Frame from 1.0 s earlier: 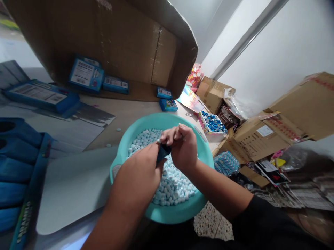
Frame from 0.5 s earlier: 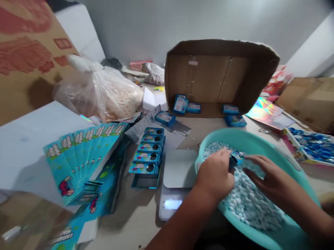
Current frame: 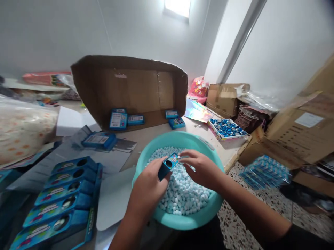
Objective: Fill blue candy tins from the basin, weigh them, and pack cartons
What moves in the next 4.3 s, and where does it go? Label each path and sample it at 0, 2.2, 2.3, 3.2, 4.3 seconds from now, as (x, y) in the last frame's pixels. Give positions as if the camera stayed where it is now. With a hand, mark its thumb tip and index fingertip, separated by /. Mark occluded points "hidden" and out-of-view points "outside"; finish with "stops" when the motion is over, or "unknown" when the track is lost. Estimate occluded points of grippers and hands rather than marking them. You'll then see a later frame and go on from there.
blue candy tin: (168, 167) (115, 193) stops
blue candy tin: (177, 123) (177, 160) (174, 171) (168, 159) (174, 164)
left hand: (168, 172)/(169, 157) (167, 187)/(143, 156) (179, 178)/(165, 151) (167, 165)/(163, 153) (171, 172)/(171, 156)
right hand: (185, 164)/(175, 160) (188, 169)/(167, 138) (189, 185)/(170, 152) (174, 191)/(169, 169) (189, 140)/(189, 141)

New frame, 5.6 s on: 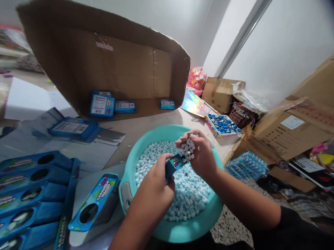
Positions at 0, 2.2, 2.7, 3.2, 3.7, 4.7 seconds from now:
blue candy tin: (175, 165) (172, 160) outside (203, 222) (195, 200) (198, 206)
left hand: (171, 176)/(175, 156) (170, 177)/(163, 154) outside unknown

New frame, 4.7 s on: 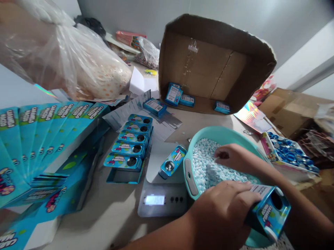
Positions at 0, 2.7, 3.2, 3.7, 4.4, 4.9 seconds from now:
blue candy tin: (268, 210) hidden (263, 212) (261, 211) (263, 211) (257, 204)

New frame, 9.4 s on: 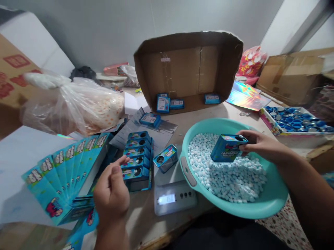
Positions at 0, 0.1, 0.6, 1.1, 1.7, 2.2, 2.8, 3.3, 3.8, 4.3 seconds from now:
left hand: (117, 167)/(126, 157) (122, 166)/(130, 156) (183, 168)/(188, 160) (203, 168)/(207, 174) (208, 173)/(211, 176) (156, 158)/(157, 155) (163, 165)/(168, 159) (193, 175)/(205, 169) (234, 199)/(233, 204) (229, 190)/(228, 194)

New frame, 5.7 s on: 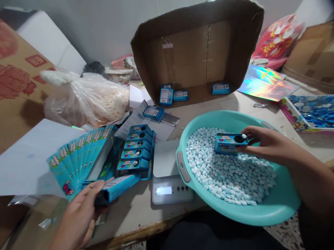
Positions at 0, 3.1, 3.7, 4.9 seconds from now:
blue candy tin: (117, 188) (137, 170) stops
handful of shiny blue caps: hidden hidden (208, 147) (202, 166)
left hand: (108, 178)/(106, 182) (199, 185)/(200, 170) (143, 181)/(138, 171) (147, 166)/(138, 163)

